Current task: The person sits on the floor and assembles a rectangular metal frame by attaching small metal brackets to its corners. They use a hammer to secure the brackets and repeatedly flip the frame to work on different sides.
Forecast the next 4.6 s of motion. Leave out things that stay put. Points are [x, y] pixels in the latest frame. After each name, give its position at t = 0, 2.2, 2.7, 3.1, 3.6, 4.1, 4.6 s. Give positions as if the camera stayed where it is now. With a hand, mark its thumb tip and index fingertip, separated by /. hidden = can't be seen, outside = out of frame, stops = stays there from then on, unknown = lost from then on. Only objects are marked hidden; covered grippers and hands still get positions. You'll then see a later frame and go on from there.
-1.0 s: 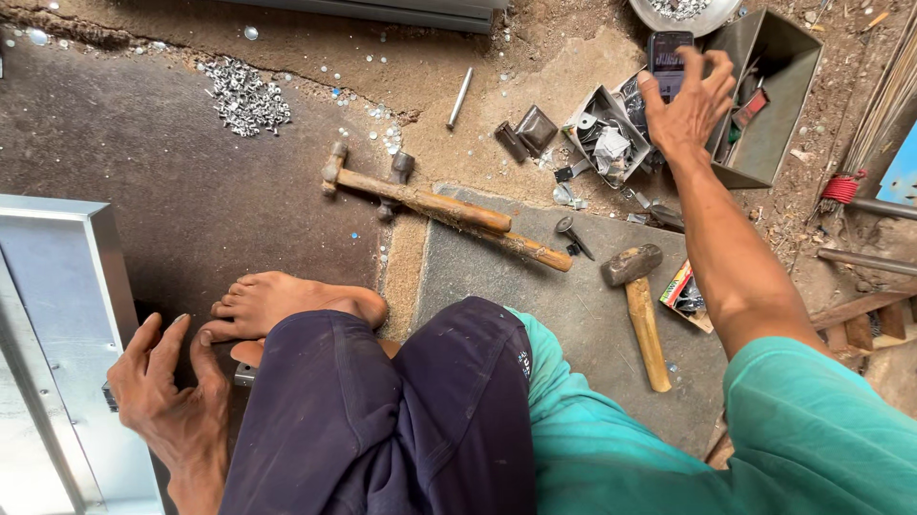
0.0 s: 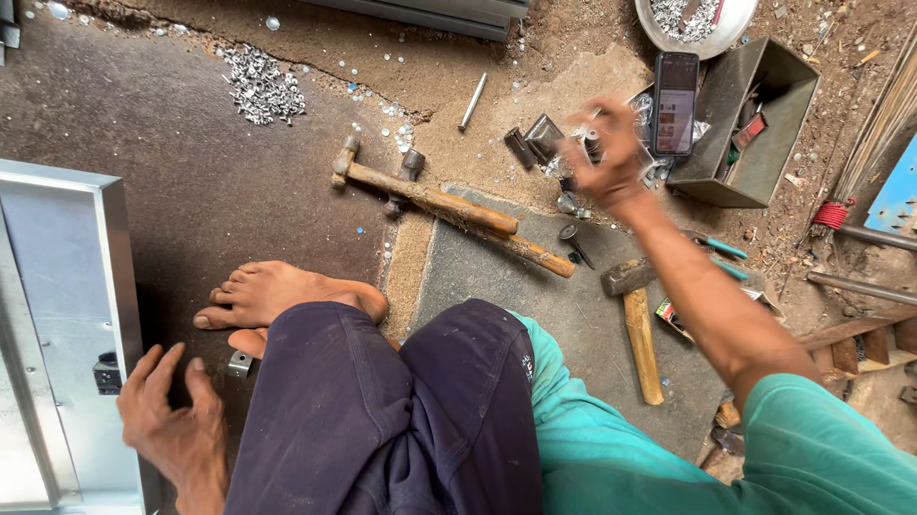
rectangular metal tray frame with black lock: [54, 343] outside outside outside outside outside [13, 274]
wooden-handled ball-peen hammer: [421, 193] [421, 193] [421, 193] [421, 193] [421, 193] [421, 193] [403, 180]
right hand: [560, 137]/[568, 117] outside outside outside [34, 354]/[33, 347] [89, 325]/[65, 315] [422, 229]/[421, 196]

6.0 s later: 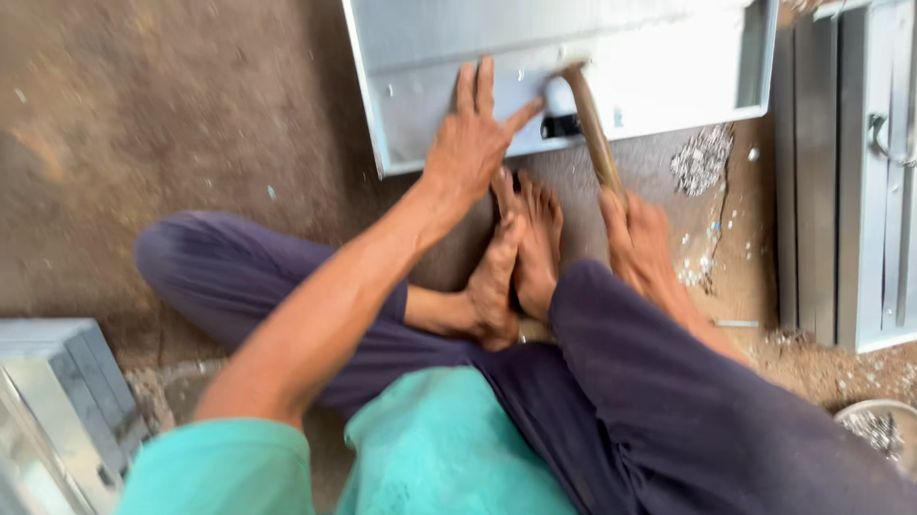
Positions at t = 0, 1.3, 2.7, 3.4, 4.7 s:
rectangular metal tray frame with black lock: [559, 43] [443, 43] stops
wooden-handled ball-peen hammer: [595, 140] [687, 211] stops
small metal angle bracket: hidden [477, 178] [534, 163] [537, 158] [539, 80]
left hand: [479, 133]/[537, 90] [480, 173]/[482, 151] [538, 182]/[531, 151] [536, 181]/[532, 151] [403, 58]/[378, 33]
right hand: [635, 218]/[631, 224] [723, 146]/[726, 139] [554, 174]/[557, 162] [542, 171]/[541, 159] [678, 95]/[677, 85]

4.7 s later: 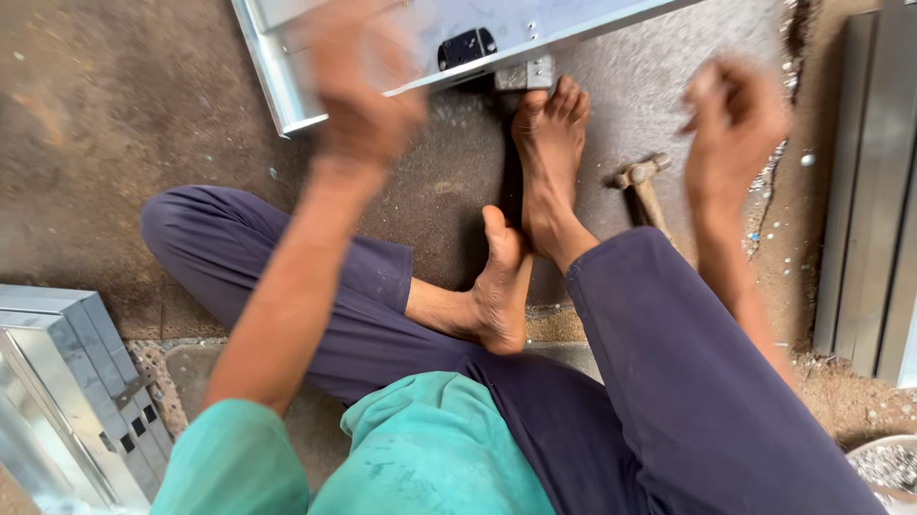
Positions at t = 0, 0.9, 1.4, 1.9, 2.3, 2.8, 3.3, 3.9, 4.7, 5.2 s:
rectangular metal tray frame with black lock: [444, 21] [452, 25] [437, 20] [446, 30] [431, 36] [469, 8] outside outside [46, 490] outside
wooden-handled ball-peen hammer: [649, 205] [649, 205] [633, 173] [614, 92] [806, 181] [673, 122] [803, 196] [582, 169] stops
left hand: [390, 46]/[362, 18] [328, 59]/[291, 34] [311, 46]/[280, 34] [313, 39]/[280, 25] [315, 37]/[280, 41] [317, 39]/[287, 41] [319, 37]/[296, 32] [240, 39]/[258, 70] [155, 484]/[167, 496] [173, 387]/[164, 375]
right hand: [688, 88]/[687, 77] [548, 103]/[557, 76] [536, 111]/[539, 90] [543, 110]/[541, 79] [533, 102]/[538, 78] [521, 89]/[525, 104] [523, 71]/[528, 116] [603, 81]/[592, 63] [144, 336]/[139, 347] [251, 232]/[237, 226]

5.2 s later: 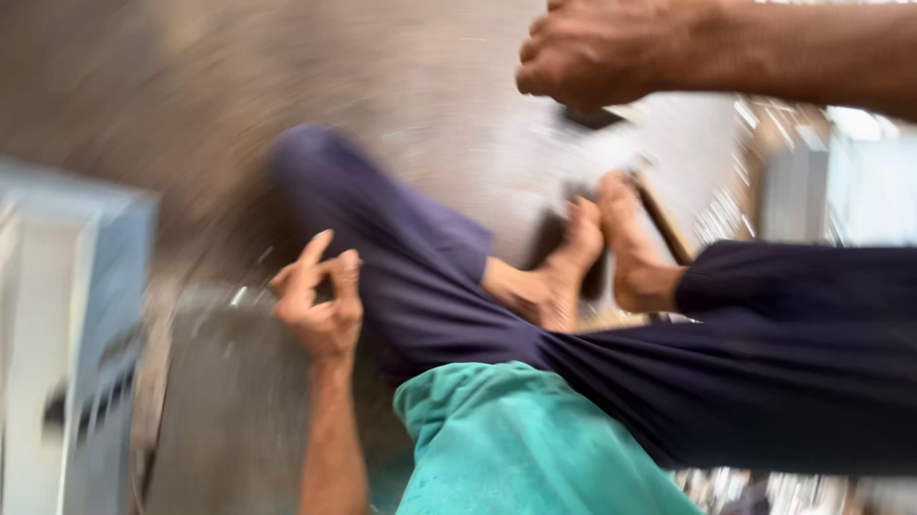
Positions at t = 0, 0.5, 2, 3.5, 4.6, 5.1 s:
white paper wrapper: hidden hidden [859, 345] [823, 392] [875, 402] [888, 383]
left hand: [346, 257]/[328, 241] [680, 282]/[684, 269] [813, 356]/[826, 326] [835, 382]/[826, 353] [886, 362]/[874, 359] [911, 346]/[897, 341]
right hand: [542, 127]/[526, 114] [886, 506]/[883, 501] [882, 376]/[911, 367] [858, 398]/[887, 383] outside [642, 327]/[653, 305]

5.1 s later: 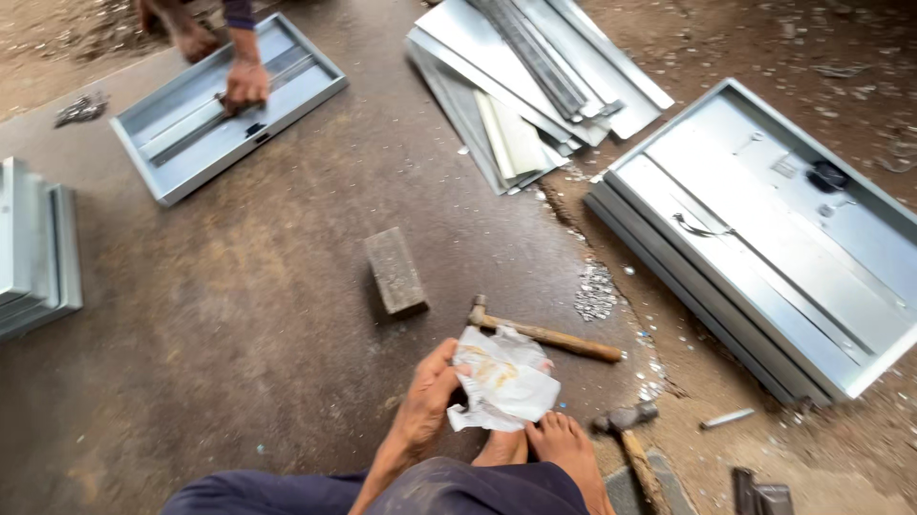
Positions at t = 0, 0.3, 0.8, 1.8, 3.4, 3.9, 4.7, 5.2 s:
rectangular metal tray frame with black lock: [774, 229] [774, 229] [774, 229] [774, 229] [530, 242] [368, 250] [405, 261] [405, 261]
small metal angle bracket: [784, 166] [784, 166] [784, 166] [784, 166] [784, 166] [784, 166] [784, 166] [537, 226]
white paper wrapper: [502, 379] [494, 356] [532, 367] [507, 376] hidden hidden hidden hidden
curved metal handle: [701, 230] [701, 230] [701, 230] [701, 230] hidden [374, 210] [354, 257] [363, 269]
small silver key: [835, 207] [835, 207] [835, 207] [835, 207] [835, 207] [835, 207] [835, 207] [386, 252]
small silver key: [747, 143] [747, 143] [747, 143] hidden hidden hidden [437, 256] hidden
left hand: [467, 362]/[477, 359] [462, 358]/[467, 348] [505, 357]/[507, 352] [505, 383]/[500, 371] [524, 318]/[523, 309] [295, 249]/[305, 245] [366, 275]/[360, 259] [374, 280]/[366, 271]
right hand: [541, 439]/[533, 414] [548, 438]/[533, 400] [548, 352]/[532, 329] [535, 406]/[522, 372] [611, 314]/[602, 315] [441, 177]/[434, 182] [445, 265]/[440, 248] [437, 288]/[443, 280]

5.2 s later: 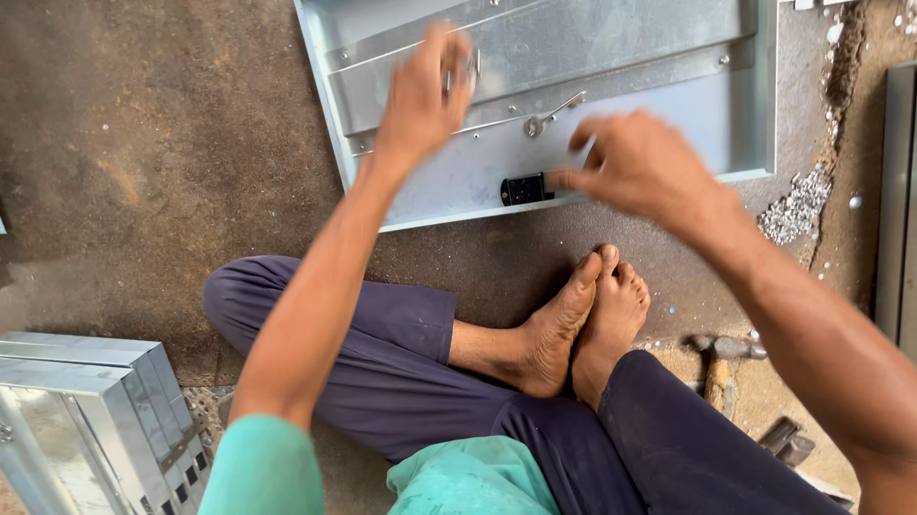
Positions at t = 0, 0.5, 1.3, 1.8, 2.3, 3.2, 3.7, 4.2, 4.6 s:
rectangular metal tray frame with black lock: [545, 79] [545, 79] [545, 79] [545, 79] [545, 79] [573, 84] outside [572, 46] [568, 79]
small metal angle bracket: [583, 153] [607, 151] [571, 314] stops
curved metal handle: [470, 69] [515, 122] [564, 268] [553, 266] [663, 259] [593, 228] outside hidden hidden
small silver key: [552, 116] [481, 9] [481, 9] [481, 9] [481, 9] [484, 17] outside outside outside
left hand: [473, 82]/[469, 62] [515, 119]/[513, 100] [546, 279]/[548, 227] [547, 276]/[559, 235] [651, 280]/[647, 217] [524, 171]/[508, 145] outside [492, 74]/[502, 61] [514, 238]/[593, 178]
right hand: [571, 167]/[586, 151] [626, 139]/[626, 123] [824, 210]/[831, 219] [837, 216]/[834, 220] [684, 253]/[690, 241] [651, 216]/[651, 205] outside [648, 58]/[614, 35] [641, 185]/[626, 156]

